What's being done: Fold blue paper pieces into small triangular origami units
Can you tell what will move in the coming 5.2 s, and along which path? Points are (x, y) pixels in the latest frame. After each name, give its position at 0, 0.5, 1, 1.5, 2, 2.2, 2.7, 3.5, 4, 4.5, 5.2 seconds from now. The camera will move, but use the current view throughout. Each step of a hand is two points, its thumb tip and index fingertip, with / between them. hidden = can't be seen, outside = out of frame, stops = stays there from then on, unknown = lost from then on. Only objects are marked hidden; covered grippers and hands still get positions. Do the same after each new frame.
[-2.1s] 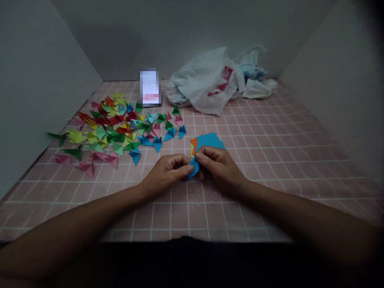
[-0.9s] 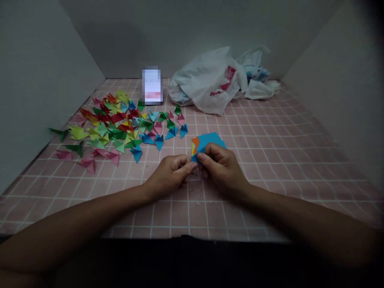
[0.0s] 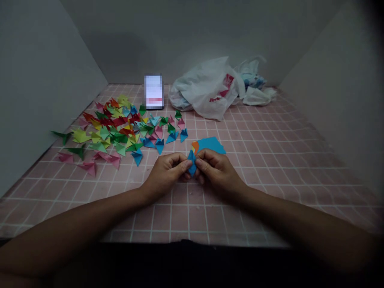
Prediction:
left hand: (195, 162)/(189, 171) (196, 165)/(191, 169) (196, 165)/(193, 165) (192, 159)/(189, 166) (193, 161)/(190, 168) (190, 158)/(189, 168) (191, 156)/(194, 159) (191, 158)/(185, 160) (194, 160)/(187, 161) (196, 165)/(191, 165) (192, 163)/(191, 163)
right hand: (193, 160)/(197, 167) (192, 162)/(198, 160) (192, 163)/(197, 159) (192, 165)/(195, 164) (193, 165)/(198, 173) (193, 165)/(198, 173) (193, 158)/(198, 168) (191, 163)/(198, 158) (195, 159)/(200, 159) (195, 160)/(201, 165) (193, 163)/(194, 163)

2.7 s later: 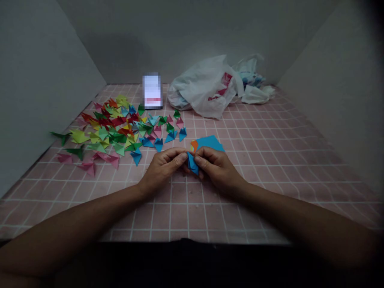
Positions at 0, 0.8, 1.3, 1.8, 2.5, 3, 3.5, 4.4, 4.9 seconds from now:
left hand: (190, 155)/(193, 158) (190, 157)/(184, 159) (192, 159)/(186, 160) (195, 164)/(189, 164) (191, 162)/(190, 162) (191, 164)/(190, 165) (190, 163)/(190, 163) (193, 164)/(191, 158) (189, 160)/(186, 156)
right hand: (192, 157)/(197, 166) (190, 162)/(197, 156) (194, 158)/(198, 157) (194, 159)/(199, 164) (192, 162)/(193, 162) (190, 164)/(194, 164) (194, 162)/(193, 163) (195, 164)/(198, 170) (195, 162)/(198, 166)

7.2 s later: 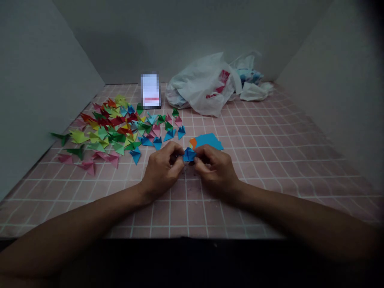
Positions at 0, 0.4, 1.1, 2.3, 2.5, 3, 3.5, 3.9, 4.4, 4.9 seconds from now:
folded blue origami paper: (189, 155) (193, 158) (188, 160) (191, 164) (191, 165) (190, 168) (189, 170) (190, 163) (192, 161) (189, 164)
left hand: (179, 158)/(183, 157) (183, 162)/(188, 165) (184, 161)/(189, 156) (185, 160)/(188, 160) (184, 160)/(188, 159) (185, 160)/(188, 158) (186, 160)/(188, 156) (185, 153)/(185, 147) (192, 156)/(191, 154) (192, 159)/(187, 160)

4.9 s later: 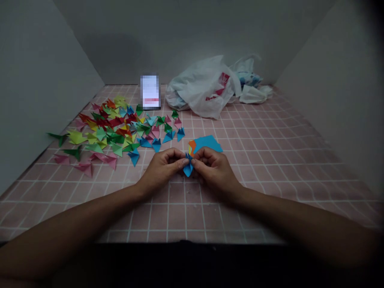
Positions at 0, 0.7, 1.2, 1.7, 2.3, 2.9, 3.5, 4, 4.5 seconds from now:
folded blue origami paper: (188, 166) (187, 167) (186, 169) (186, 172) (185, 174) (186, 174) (188, 173) (187, 173) (188, 169)
left hand: (191, 161)/(186, 162) (190, 160)/(187, 163) (189, 162)/(187, 166) (189, 166)/(186, 169) (190, 171)/(185, 172) (189, 171)/(184, 173) (188, 165)/(183, 173) (189, 166)/(184, 172) (189, 162)/(183, 169)

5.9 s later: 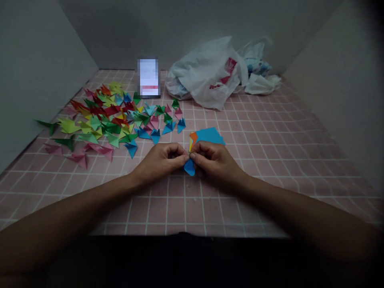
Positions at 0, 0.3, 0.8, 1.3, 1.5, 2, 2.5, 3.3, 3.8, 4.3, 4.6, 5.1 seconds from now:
folded blue origami paper: (190, 166) (192, 164) (191, 157) (184, 149) (184, 147) (183, 149) (187, 157) (187, 157) (187, 160) stops
left hand: (192, 159)/(187, 163) (194, 160)/(189, 160) (198, 166)/(189, 149) (187, 153)/(181, 136) (186, 150)/(176, 133) (184, 143)/(177, 146) (188, 153)/(183, 149) (188, 151)/(184, 150) (190, 153)/(186, 151) (190, 150)/(186, 156) stops
right hand: (188, 155)/(194, 161) (193, 151)/(197, 158) (195, 147)/(201, 154) (192, 148)/(197, 154) (192, 150)/(197, 155) (184, 158)/(190, 161) (191, 149)/(194, 155) (190, 148)/(191, 153) (187, 153)/(193, 155) (186, 154)/(193, 155) (186, 155)/(192, 156) (187, 152)/(190, 157)

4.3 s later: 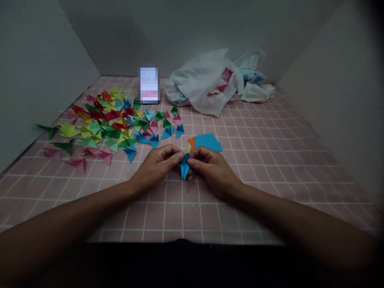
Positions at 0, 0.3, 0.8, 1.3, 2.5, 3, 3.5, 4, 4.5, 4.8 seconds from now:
left hand: (188, 156)/(184, 161) (188, 157)/(184, 161) (188, 157)/(184, 160) (190, 159)/(185, 162) (189, 162)/(185, 163) (190, 159)/(186, 163) (190, 160)/(183, 164) (190, 161)/(182, 166) (189, 165)/(185, 167) (190, 159)/(186, 167)

